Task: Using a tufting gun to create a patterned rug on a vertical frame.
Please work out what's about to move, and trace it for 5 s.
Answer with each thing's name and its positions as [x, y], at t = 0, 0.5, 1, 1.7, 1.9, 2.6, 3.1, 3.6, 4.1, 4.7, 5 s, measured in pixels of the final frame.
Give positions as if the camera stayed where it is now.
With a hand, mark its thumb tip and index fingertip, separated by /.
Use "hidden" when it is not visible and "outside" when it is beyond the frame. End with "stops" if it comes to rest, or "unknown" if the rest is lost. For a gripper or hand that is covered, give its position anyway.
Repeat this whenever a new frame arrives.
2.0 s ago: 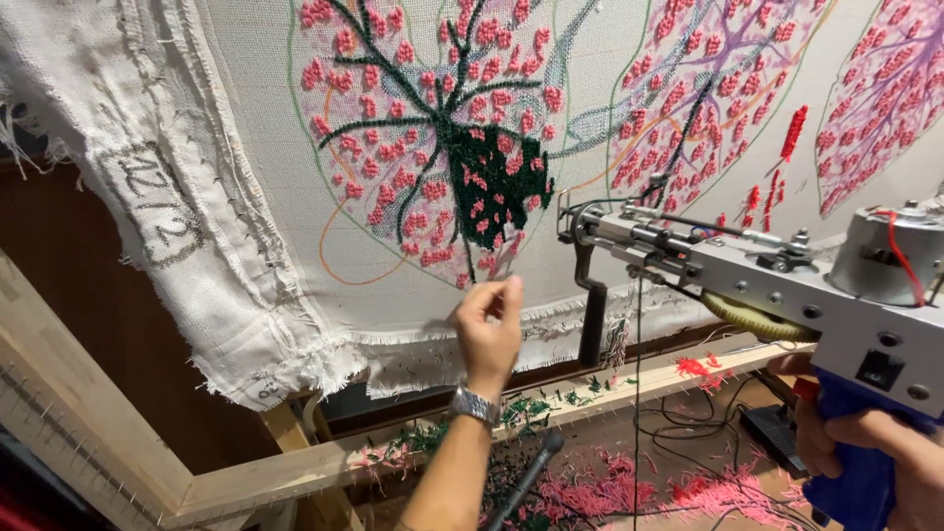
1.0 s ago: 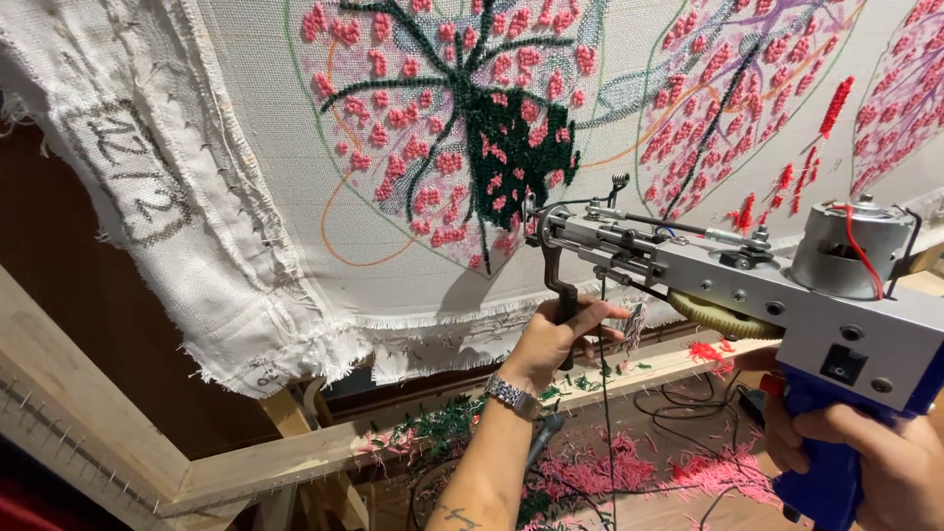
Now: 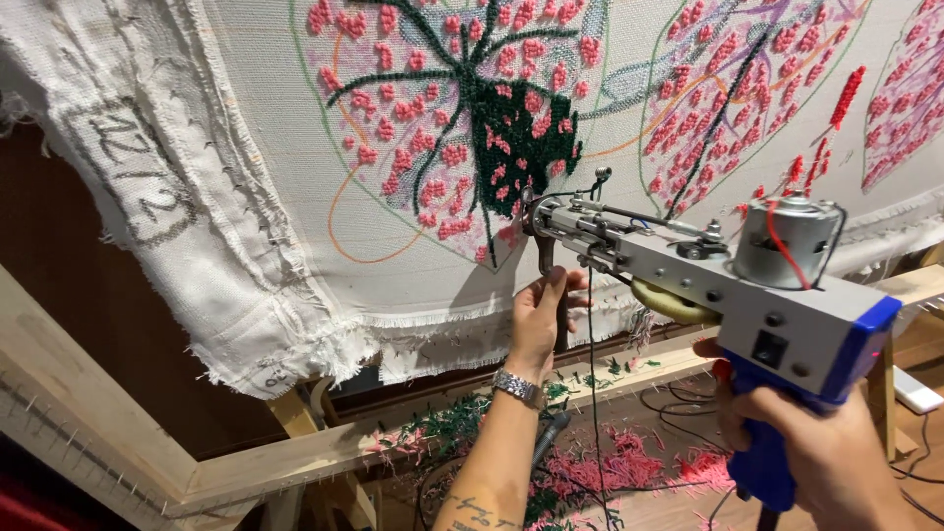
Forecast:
silver and blue tufting gun: [711, 292] [691, 292] [691, 292] [785, 303] [813, 305] [786, 307] [743, 291] [700, 290] [704, 287] [843, 272] [884, 272]
left hand: [562, 275]/[583, 280] [552, 262]/[573, 273] [548, 259]/[567, 270] [610, 310]/[622, 293] [628, 305]/[635, 309] [631, 326]/[624, 322] [626, 303]/[620, 299] [606, 278]/[599, 277] [600, 271]/[600, 264] [670, 276]/[678, 283] [600, 235]/[567, 226]
right hand: [741, 399]/[725, 360] [707, 400]/[701, 368] [701, 405]/[695, 367] [833, 438]/[792, 383] [867, 447]/[822, 388] [835, 442]/[796, 388] [768, 416]/[758, 373] [707, 394]/[705, 367] [719, 396]/[707, 361] [895, 414]/[828, 362] [942, 425]/[857, 358]

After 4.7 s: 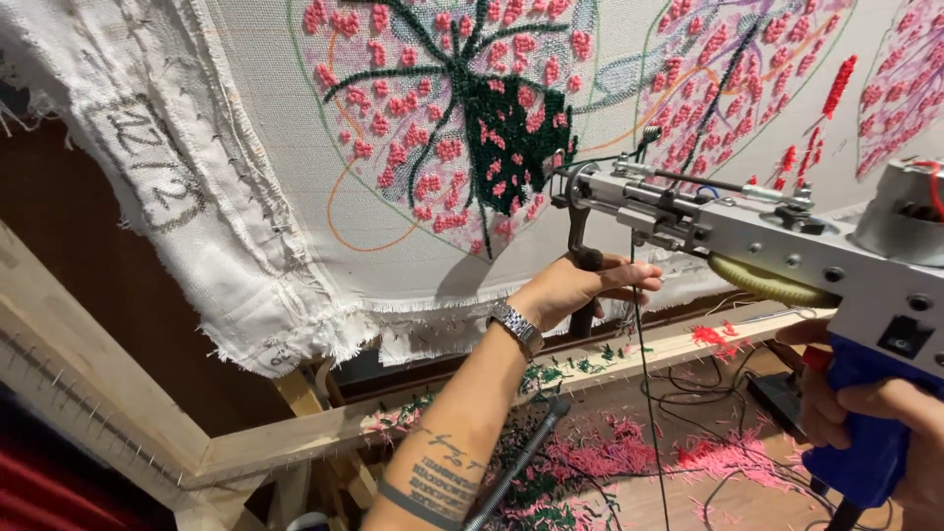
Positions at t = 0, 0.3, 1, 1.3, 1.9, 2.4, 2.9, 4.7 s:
silver and blue tufting gun: [808, 263] [855, 264] [847, 272] [842, 270] [808, 279] [797, 291] [769, 309] [663, 234]
left hand: [640, 266]/[654, 274] [574, 226]/[546, 219] [519, 186]/[513, 186] [510, 187]/[507, 202] [512, 182]/[506, 182] [630, 302]/[651, 288] [597, 314]/[627, 323] [500, 284]/[531, 281]
right hand: [857, 401]/[800, 352] [903, 413]/[830, 349] [894, 423]/[839, 364] [892, 413]/[836, 364] [863, 416]/[814, 368] [856, 413]/[812, 369] [781, 420]/[707, 362] [919, 263]/[838, 250]

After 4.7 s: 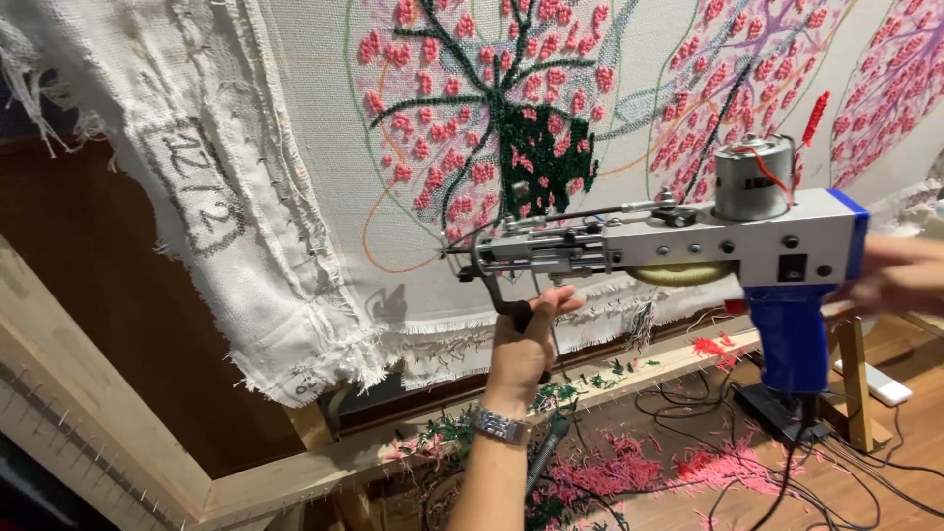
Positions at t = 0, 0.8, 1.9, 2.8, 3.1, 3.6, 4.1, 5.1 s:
silver and blue tufting gun: [701, 248] [729, 361] [680, 338] [637, 336] [639, 337] [643, 332] [668, 329] [721, 360]
left hand: [548, 295]/[569, 293] [587, 327]/[590, 336] [576, 313]/[577, 316] [536, 299]/[545, 303] [540, 299]/[552, 297] [542, 287]/[550, 289] [568, 292]/[569, 297] [600, 361]/[591, 369]
right hand: [897, 272]/[825, 263] [751, 448]/[732, 414] [695, 423]/[695, 403] [638, 409]/[637, 393] [641, 411]/[638, 391] [648, 406]/[647, 386] [680, 413]/[678, 385] [746, 453]/[733, 415]

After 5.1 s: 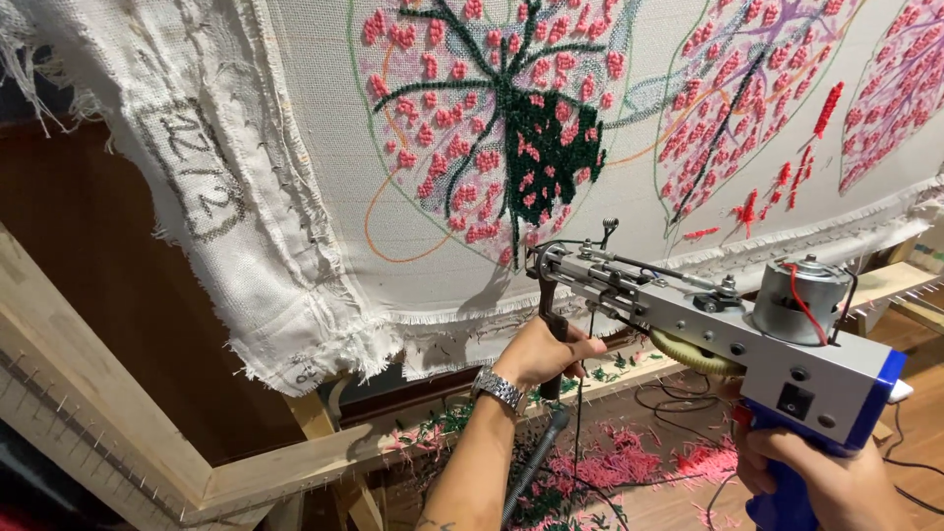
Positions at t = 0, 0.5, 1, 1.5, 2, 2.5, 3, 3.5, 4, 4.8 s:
silver and blue tufting gun: [732, 345] [698, 327] [645, 323] [652, 320] [654, 312] [669, 308] [769, 338] [728, 347] [688, 322] [652, 323]
left hand: [604, 347]/[595, 355] [589, 330]/[576, 339] [571, 300]/[572, 306] [569, 292]/[566, 298] [570, 285]/[564, 286] [575, 281]/[573, 282] [612, 302]/[622, 312] [611, 332]/[597, 351] [593, 308]/[588, 317] [568, 291]/[571, 304]
right hand: [755, 441]/[742, 401] [716, 417]/[705, 384] [657, 406]/[664, 395] [657, 404]/[659, 387] [664, 398]/[664, 373] [677, 395]/[672, 369] [791, 452]/[770, 400] [754, 445]/[744, 400] [707, 410]/[701, 381] [670, 402]/[677, 392]

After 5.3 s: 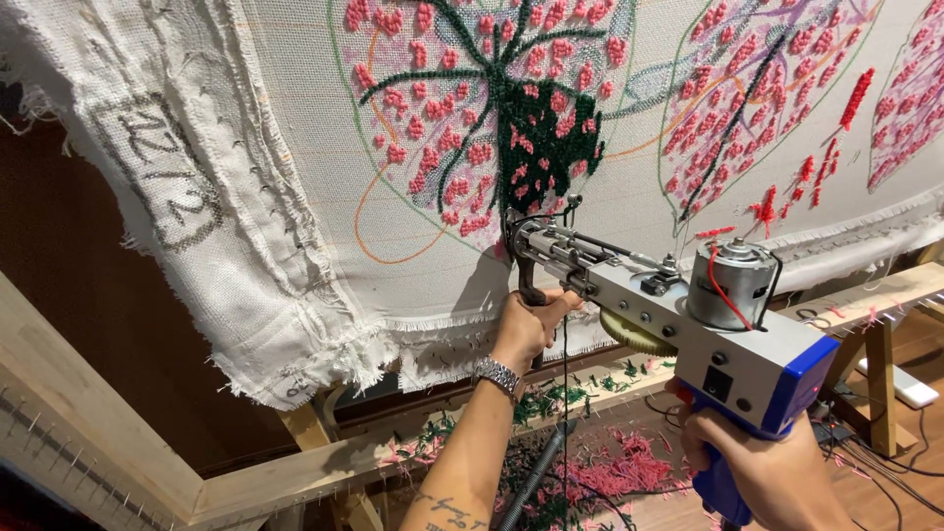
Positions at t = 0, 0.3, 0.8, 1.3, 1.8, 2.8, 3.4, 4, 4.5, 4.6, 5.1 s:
silver and blue tufting gun: [671, 327] [673, 327] [668, 324] [684, 318] [788, 340] [847, 237] [902, 220] [907, 220] [895, 228] [890, 227] [877, 230]
left hand: [577, 296]/[579, 306] [576, 295]/[578, 302] [567, 287]/[569, 293] [576, 282]/[574, 286] [617, 305]/[630, 313] [533, 238]/[513, 229] [534, 238]/[519, 235] [524, 241]/[517, 244] [532, 248]/[511, 241] [537, 245]/[516, 239] [540, 211]/[525, 204]
right hand: [693, 419]/[686, 397] [693, 419]/[689, 397] [688, 418]/[688, 389] [702, 419]/[695, 382] [822, 466]/[789, 411] [906, 384]/[852, 335] outside/[888, 330] outside/[886, 333] outside/[877, 337] outside/[876, 343] [943, 390]/[868, 341]

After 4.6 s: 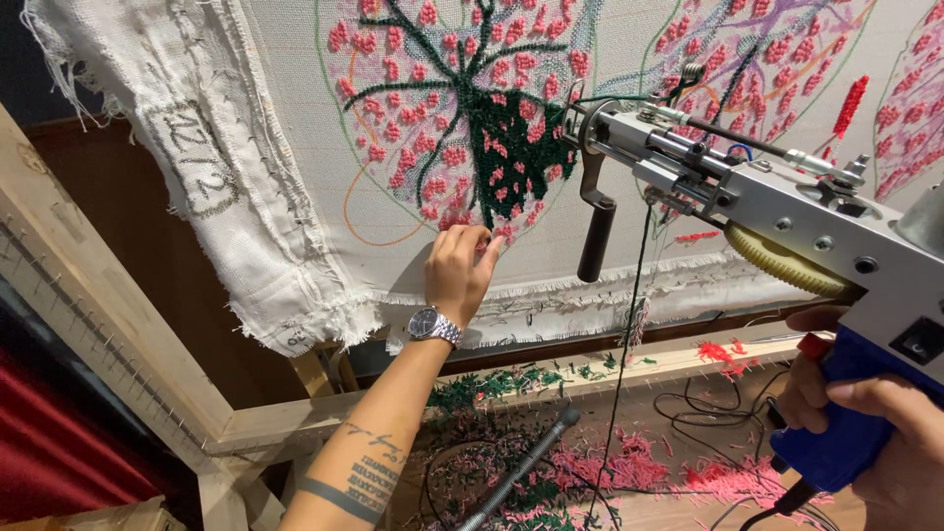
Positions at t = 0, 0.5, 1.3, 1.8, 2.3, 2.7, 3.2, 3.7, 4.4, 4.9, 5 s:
silver and blue tufting gun: [811, 236] [796, 238] [796, 237] [786, 249] [725, 284] [729, 293] [733, 290] [724, 276] [735, 280] [737, 312] [743, 320]
left hand: [499, 240]/[484, 235] [497, 211]/[486, 205] [501, 220]/[486, 210] [483, 206]/[480, 209] [558, 289]/[559, 271] [559, 295]/[565, 278] [553, 292]/[568, 290] [552, 289]/[565, 278] [565, 301]/[577, 308] [580, 305]/[574, 311] [583, 305]/[573, 313]
right hand: [850, 393]/[801, 351] [838, 395]/[792, 347] [834, 396]/[791, 344] [824, 394]/[776, 337] [767, 389]/[717, 347] [775, 390]/[722, 350] [774, 372]/[729, 355] [760, 339]/[739, 341] [769, 344]/[742, 353] [771, 392]/[760, 407] [771, 404]/[760, 409]

